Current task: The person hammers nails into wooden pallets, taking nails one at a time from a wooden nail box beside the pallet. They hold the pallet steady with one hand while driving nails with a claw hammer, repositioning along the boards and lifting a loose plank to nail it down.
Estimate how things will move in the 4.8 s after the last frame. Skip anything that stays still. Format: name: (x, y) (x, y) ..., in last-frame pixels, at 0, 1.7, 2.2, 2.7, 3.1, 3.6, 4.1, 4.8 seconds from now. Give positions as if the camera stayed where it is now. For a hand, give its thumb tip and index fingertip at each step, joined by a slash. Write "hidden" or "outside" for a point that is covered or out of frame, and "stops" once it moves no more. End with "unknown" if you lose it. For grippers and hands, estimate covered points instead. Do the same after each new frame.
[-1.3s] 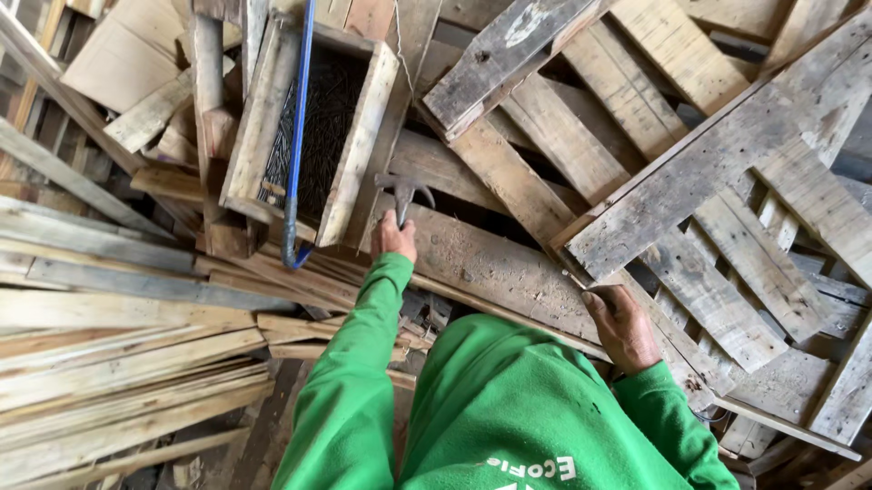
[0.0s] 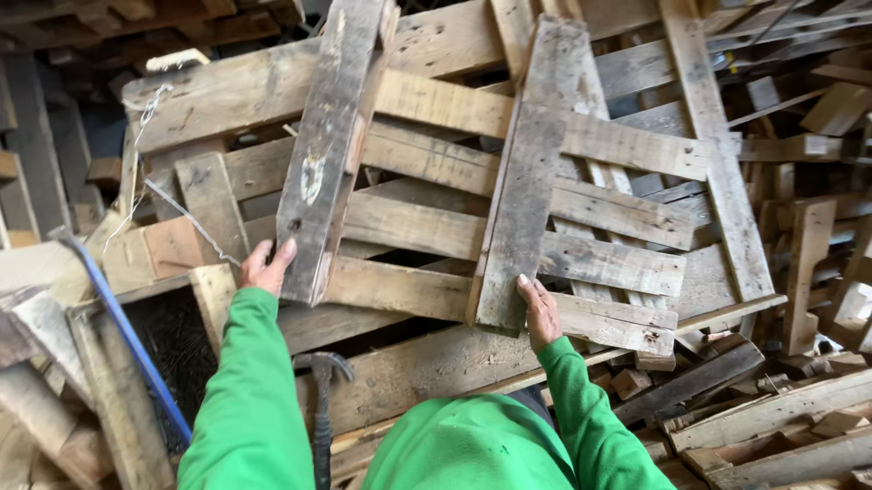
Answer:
small wooden pallet: (490, 177) (514, 238) (586, 172) (587, 127) (587, 89) (562, 89) (534, 124) (517, 138)
left hand: (295, 235)/(285, 243) (136, 258)/(104, 206) (199, 215)/(140, 160) unknown

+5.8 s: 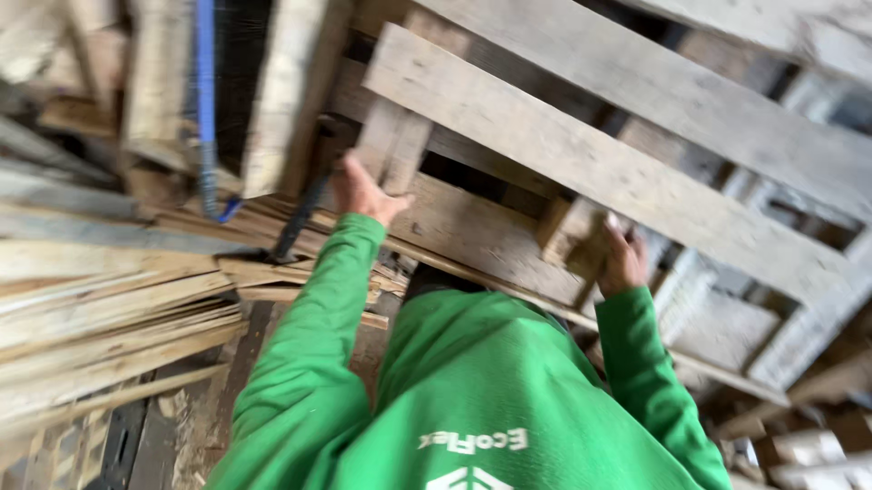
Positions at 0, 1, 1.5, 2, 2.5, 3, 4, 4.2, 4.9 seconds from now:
claw hammer: (305, 201) (305, 201) (305, 201) (305, 201) (305, 201) (305, 201) (323, 171) (320, 172) (535, 228)
small wooden pallet: (668, 82) (640, 145) (674, 135) (654, 130) (673, 118) (600, 102) (638, 148) (619, 155) (617, 146)
left hand: (411, 199)/(349, 150) (422, 210)/(368, 161) (560, 150)/(554, 76) (563, 158)/(545, 98) (562, 127)/(552, 80) (230, 126)/(223, 116) (321, 185)/(312, 179) (322, 177)/(313, 174) (536, 171)/(546, 184)
right hand: (610, 217)/(611, 208) (640, 286)/(614, 276) (661, 283)/(634, 269) (665, 275)/(640, 262) (662, 276)/(635, 270) (515, 246)/(521, 250) (450, 240)/(457, 243) (481, 260)/(486, 263) (475, 299)/(499, 269)

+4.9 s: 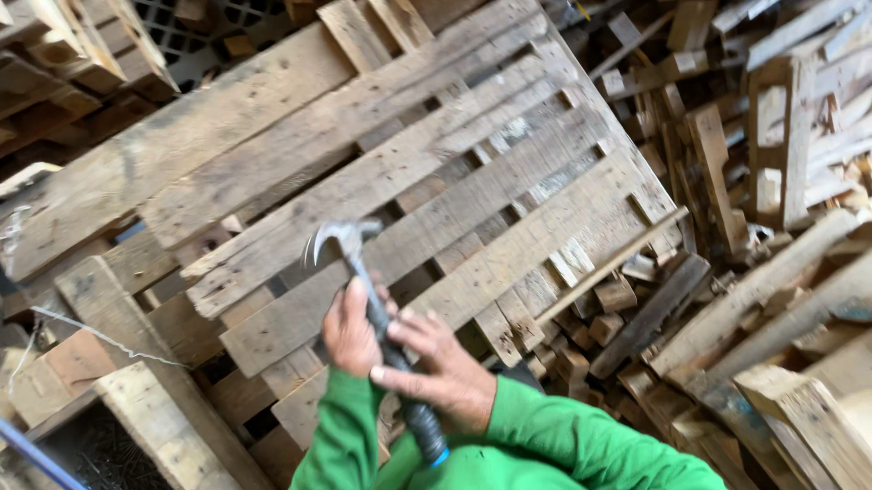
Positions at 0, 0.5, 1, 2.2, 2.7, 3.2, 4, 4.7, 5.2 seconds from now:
claw hammer: (380, 324) (717, 163) (642, 85) (642, 107) (606, 129) (555, 161) (674, 154) (500, 274) (565, 248)
left hand: (352, 289)/(373, 284) (405, 188)/(362, 169) (406, 186)/(361, 167) (406, 183)/(362, 165) (400, 191)/(358, 168) (401, 191)/(359, 168) (453, 257)/(411, 233) (444, 259)/(413, 235) (442, 242)/(408, 222)
right hand: (408, 405)/(379, 379) (744, 127)/(723, 133) (698, 16)/(680, 41) (706, 20)/(688, 53) unknown

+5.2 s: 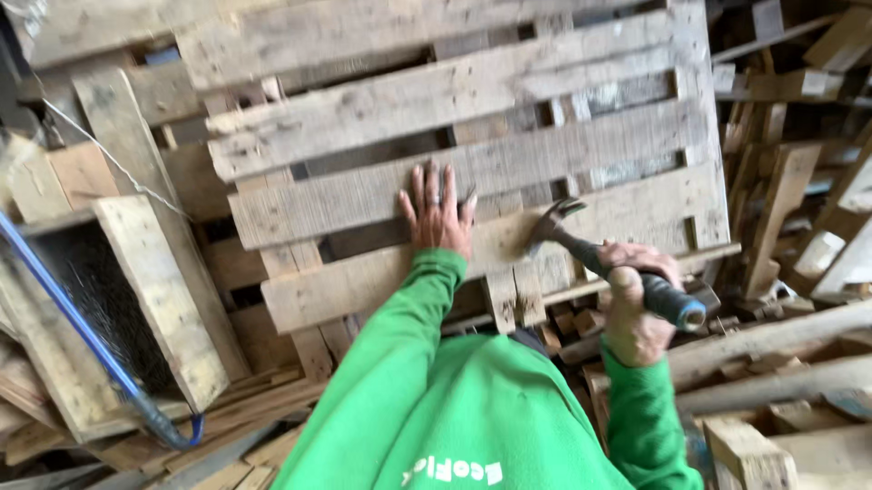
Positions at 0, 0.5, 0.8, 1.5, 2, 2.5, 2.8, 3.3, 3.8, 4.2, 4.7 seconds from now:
claw hammer: (606, 265) (561, 329) (529, 320) (455, 251) (461, 279) (494, 220) (559, 152) (545, 79) (540, 144) (539, 126) (531, 102)
small wooden pallet: (463, 129) (463, 129) (463, 129) (463, 129) (445, 138) (450, 138) stops
left hand: (476, 200)/(449, 166) (476, 196)/(483, 185) (415, 208)/(408, 199) (263, 254)/(238, 240) (212, 152)/(215, 159) (217, 159)/(218, 170) (212, 150)/(224, 172) (216, 152)/(225, 171) (214, 154)/(223, 172) (210, 150)/(224, 159) (210, 147)/(222, 159)
right hand: (626, 272)/(629, 268) (543, 374)/(559, 329) (517, 350)/(515, 327) (448, 307)/(475, 260) (454, 317)/(446, 317) (473, 260)/(478, 259) (528, 211)/(519, 217) (523, 154)/(520, 172) (521, 191)/(525, 194) (516, 186)/(513, 199) (503, 163)/(505, 181)

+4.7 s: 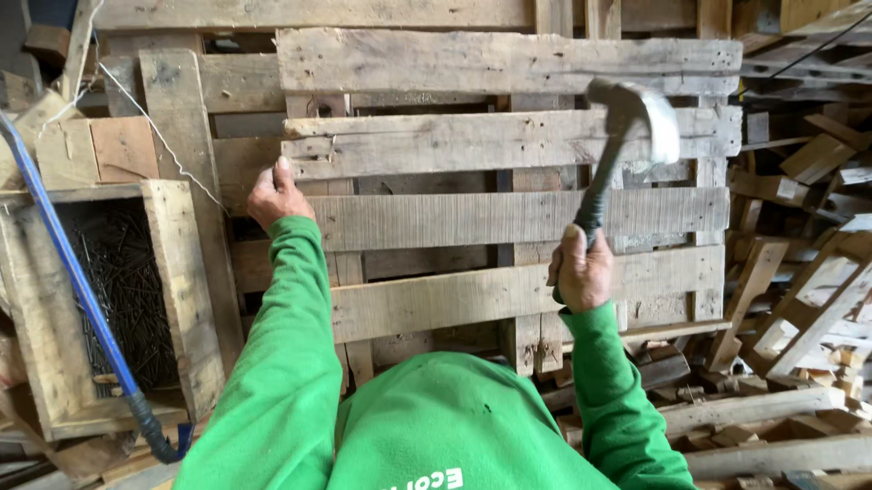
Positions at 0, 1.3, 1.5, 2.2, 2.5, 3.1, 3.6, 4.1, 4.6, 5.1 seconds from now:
claw hammer: (602, 180) (445, 251) (416, 260) (400, 287) (424, 279) (422, 276) (402, 271) stops
left hand: (280, 154)/(283, 166) (288, 201)/(295, 204) (286, 201)/(294, 203) (288, 227)/(288, 230) (300, 217)/(297, 218) (289, 258)/(274, 253) (141, 268)/(135, 261) (127, 261)/(142, 264) (125, 277)/(112, 268) (119, 266)/(121, 260)
right hand: (568, 227)/(561, 241) (452, 300)/(456, 303) (417, 298)/(431, 291) (413, 345)/(431, 345) (433, 328)/(448, 322) (430, 319)/(444, 322) (404, 315)/(414, 319) (400, 323)/(411, 321) (403, 314)/(411, 312) (404, 316)/(413, 319)

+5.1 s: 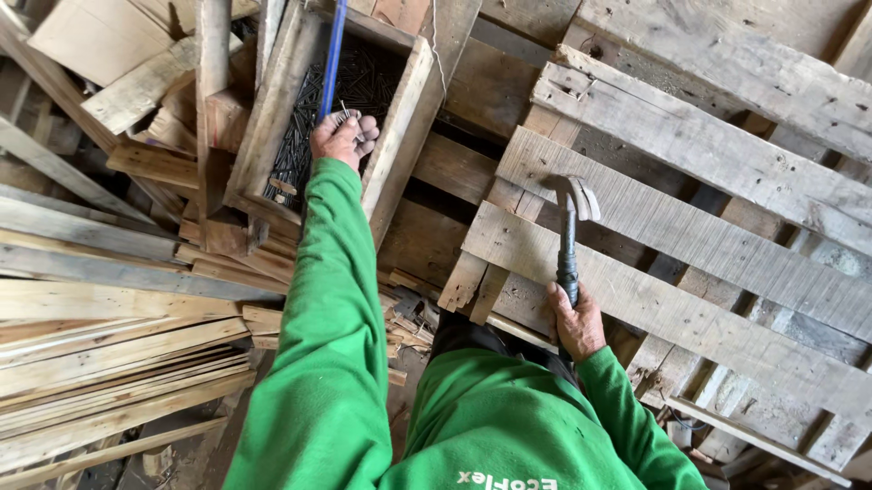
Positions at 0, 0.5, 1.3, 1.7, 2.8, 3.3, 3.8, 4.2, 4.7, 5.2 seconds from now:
claw hammer: (568, 248) (557, 256) (595, 264) (598, 237) (599, 216) (595, 184) (616, 227) (627, 228) outside (827, 137)
handful of nails: (350, 125) (420, 172) (560, 286) (504, 180) (511, 136) (516, 136) (488, 170) (493, 166) stops
left hand: (356, 109)/(360, 105) (412, 167)/(410, 168) (556, 271)/(561, 268) (515, 172)/(515, 177) (526, 136)/(524, 125) (528, 136)/(528, 122) (506, 158)/(495, 160) (511, 159)/(502, 165) (510, 153)/(506, 160) (512, 150)/(505, 162)
right hand: (553, 287)/(554, 296) (548, 297)/(540, 301) (591, 315)/(584, 310) (598, 287)/(603, 291) (598, 257)/(602, 267) (603, 226)/(604, 244) (619, 265)/(620, 291) (626, 262)/(627, 287) (801, 230)/(737, 214) (756, 178)/(713, 186)

